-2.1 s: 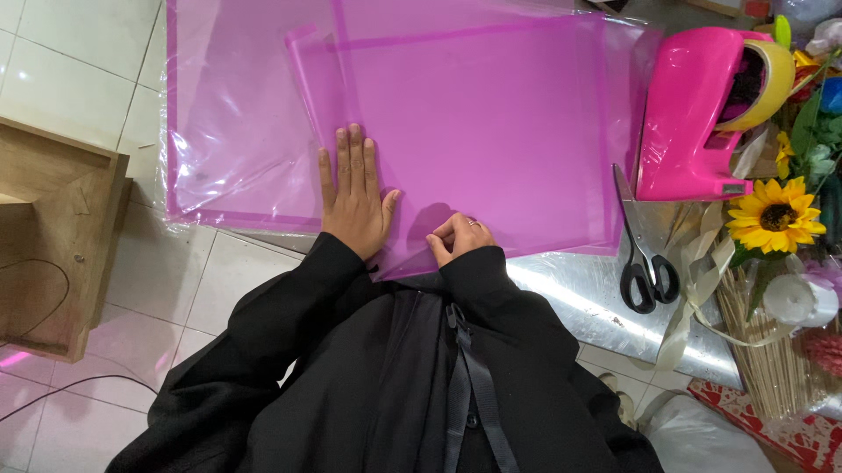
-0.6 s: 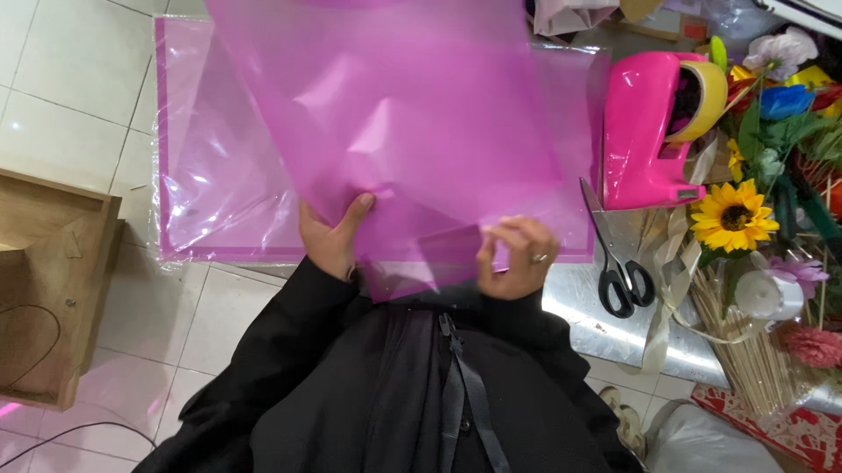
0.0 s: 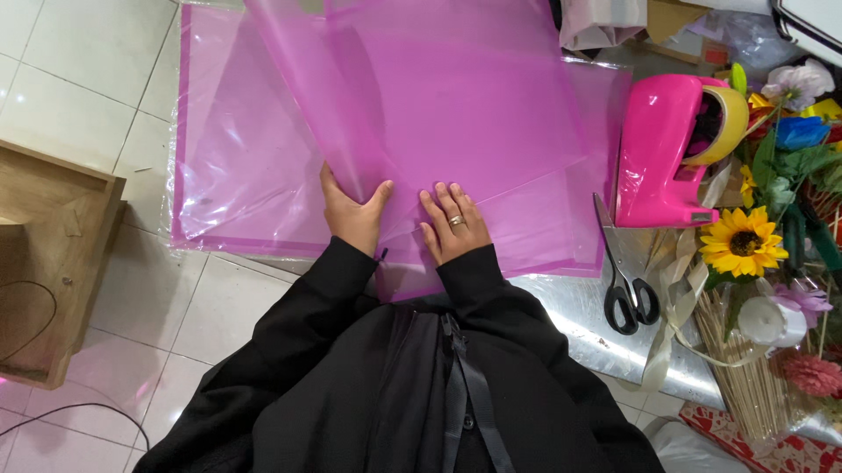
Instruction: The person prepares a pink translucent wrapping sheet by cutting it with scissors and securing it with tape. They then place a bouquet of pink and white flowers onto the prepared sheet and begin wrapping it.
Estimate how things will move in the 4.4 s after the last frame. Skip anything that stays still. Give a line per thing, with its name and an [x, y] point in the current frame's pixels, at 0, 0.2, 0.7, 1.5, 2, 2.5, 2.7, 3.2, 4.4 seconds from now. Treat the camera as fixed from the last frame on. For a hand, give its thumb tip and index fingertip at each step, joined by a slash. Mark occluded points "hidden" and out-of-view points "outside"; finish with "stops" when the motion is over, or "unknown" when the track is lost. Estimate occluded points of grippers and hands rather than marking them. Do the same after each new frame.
pink translucent wrapping sheet: [428, 118] [423, 124] [429, 119] [446, 107] [443, 102] [446, 101] [448, 101] stops
left hand: [391, 185]/[333, 163] [372, 170]/[330, 154] [358, 163]/[318, 142] [443, 159]/[454, 120] [458, 157]/[464, 118] [458, 177]/[473, 142] [458, 173]/[471, 133] [405, 81]/[408, 29] [470, 162]/[464, 142]
right hand: [427, 225]/[424, 198] [409, 234]/[420, 202] [406, 230]/[406, 230] [430, 213]/[450, 222] [469, 182]/[494, 168] [453, 204]/[471, 170] [423, 213]/[467, 168] [424, 218]/[466, 174] [445, 218]/[475, 181]

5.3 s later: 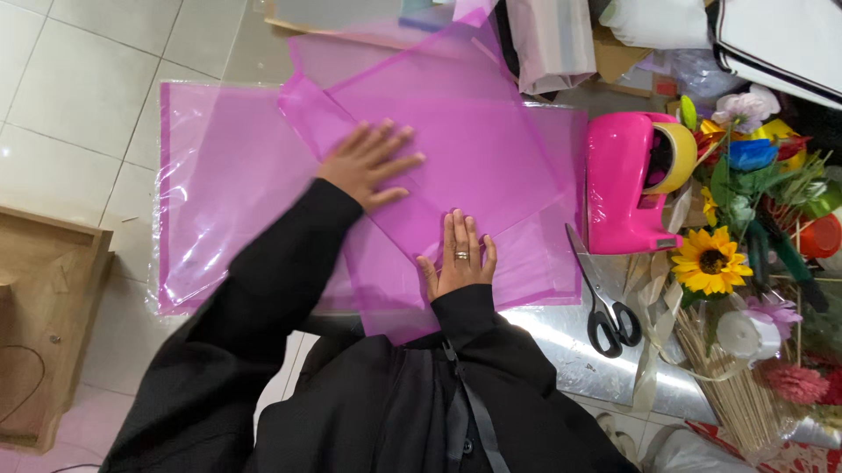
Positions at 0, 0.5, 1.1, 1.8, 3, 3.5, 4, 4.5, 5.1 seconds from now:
pink translucent wrapping sheet: [421, 158] [428, 153] [429, 147] [434, 157] [443, 168] [433, 163] stops
left hand: [415, 200]/[428, 160] [349, 125]/[350, 69] [441, 242]/[445, 204] [444, 244]/[446, 205] [456, 254]/[453, 212] [459, 252]/[453, 209] unknown
right hand: [418, 263]/[449, 223] [421, 262]/[453, 223] [424, 262]/[453, 225] [334, 352]/[344, 331] [667, 228]/[672, 228] [652, 213]/[658, 212] [651, 205]/[655, 204] [656, 215]/[671, 195] [665, 217]/[676, 205]

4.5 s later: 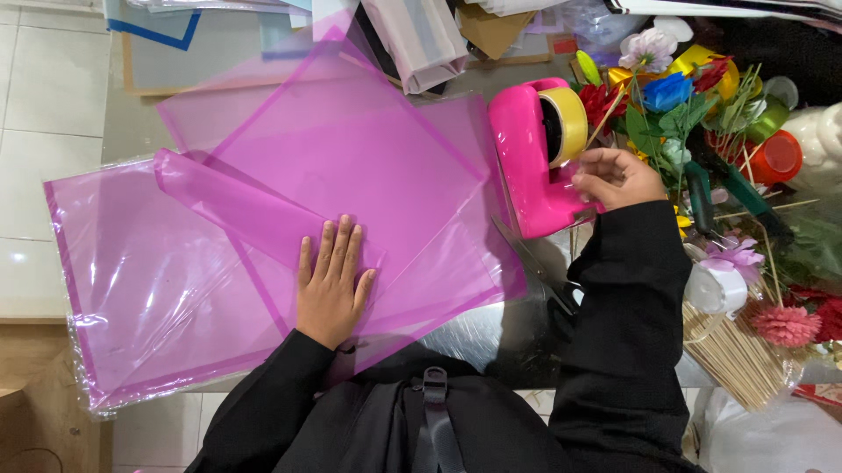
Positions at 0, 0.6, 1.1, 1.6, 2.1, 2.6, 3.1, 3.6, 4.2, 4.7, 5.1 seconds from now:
right hand: [574, 185]/[586, 161] [587, 184]/[597, 169] [592, 200]/[636, 170] [590, 219]/[614, 213] [594, 228]/[619, 226] [588, 234]/[603, 231] [592, 235]/[602, 232] [588, 230]/[593, 235] [581, 234]/[588, 234] [552, 241]/[616, 230] [554, 222]/[580, 225]

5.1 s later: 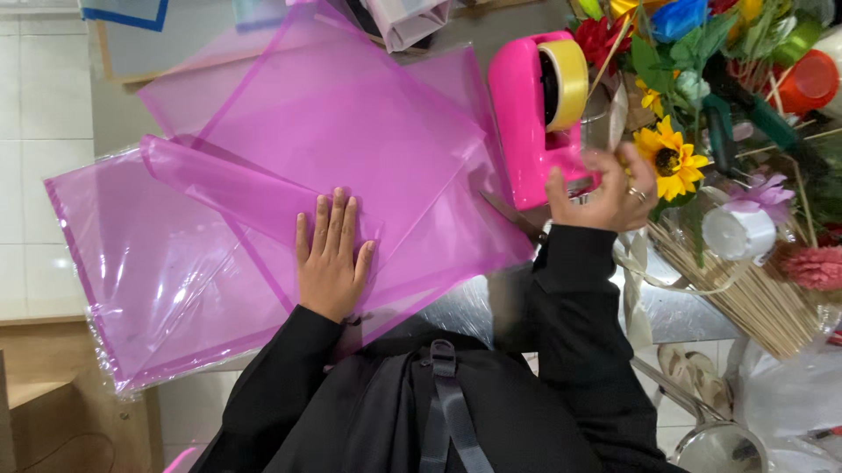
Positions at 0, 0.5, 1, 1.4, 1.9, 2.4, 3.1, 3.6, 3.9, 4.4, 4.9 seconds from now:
piece of clear tape: hidden hidden hidden hidden [587, 150] [590, 171] [634, 181] [394, 215] [374, 221] stops
left hand: [376, 248]/[355, 207] [377, 248]/[355, 206] [375, 247]/[355, 205] [376, 247]/[355, 205] [376, 247]/[355, 205] [377, 247]/[356, 205] [375, 247]/[358, 205] [387, 251]/[373, 209] [385, 249]/[369, 208] [382, 250]/[369, 208] [382, 249]/[380, 212]
right hand: [558, 175]/[586, 175] [601, 164]/[615, 164] [566, 155]/[596, 172] [564, 157]/[588, 168] [583, 157]/[605, 172] [593, 174]/[608, 182] [626, 192]/[666, 181] [403, 227]/[402, 196] [383, 227]/[390, 194] [390, 225]/[399, 195] [404, 235]/[412, 188]

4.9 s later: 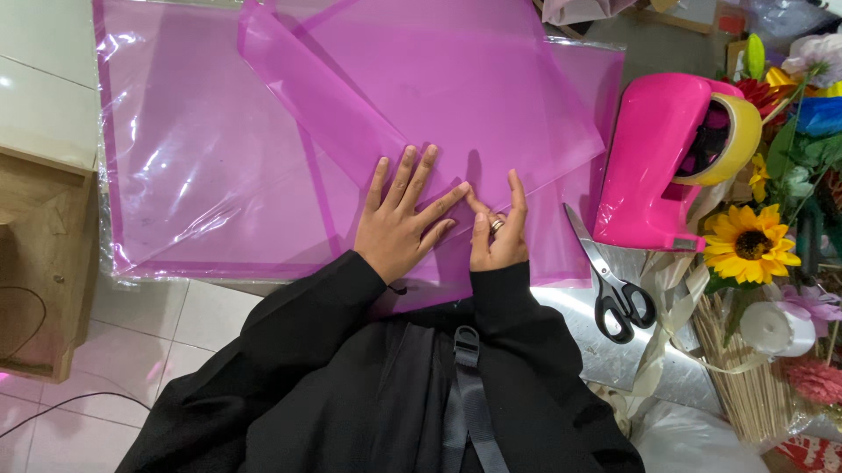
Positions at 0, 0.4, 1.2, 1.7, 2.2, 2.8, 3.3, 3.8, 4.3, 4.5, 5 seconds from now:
pink translucent wrapping sheet: [424, 112] [425, 115] [426, 113] [433, 126] [428, 121] [423, 123] [385, 111] [384, 114] [413, 113] [408, 113] [406, 114]
left hand: [456, 228]/[470, 190] [456, 227]/[472, 189] [451, 216]/[451, 164] [336, 58]/[297, 1] [311, 9]/outside [444, 204]/[442, 152] [433, 195]/[427, 141] [434, 192]/[428, 141] [435, 192]/[429, 141] [434, 190]/[430, 141] [376, 176]/[300, 137]
right hand: [484, 222]/[516, 179] [494, 218]/[513, 182] [466, 233]/[459, 201] [465, 233]/[462, 203] [448, 233]/[454, 201] [529, 177]/[608, 158] [472, 192]/[476, 204] [418, 225]/[429, 181] [558, 172]/[587, 165] [460, 214]/[479, 179] [382, 278]/[420, 195]

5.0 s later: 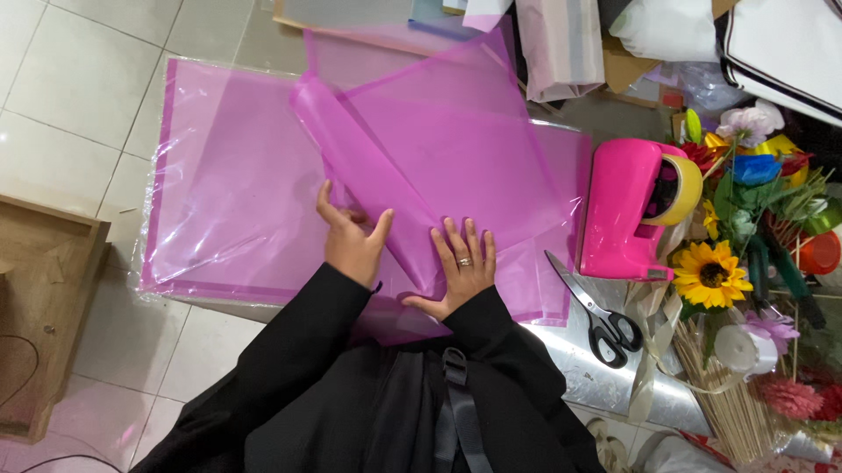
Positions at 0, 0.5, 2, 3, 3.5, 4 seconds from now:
pink translucent wrapping sheet: [421, 171] [427, 173] [410, 167] [389, 149] [382, 129] [382, 120]
pink and white flower bouquet: hidden hidden [530, 90] [460, 210] [450, 208] [449, 206]
white wrapping paper: hidden hidden outside outside [565, 5] outside
left hand: [394, 222]/[330, 189] [420, 225]/[395, 209] [431, 253]/[432, 255] [485, 267]/[487, 242] [488, 263]/[497, 262] [472, 266]/[482, 245]
right hand: [399, 311]/[434, 237] [410, 299]/[445, 233] [518, 232]/[594, 193] [464, 325]/[523, 281] [538, 124]/[577, 64] outside

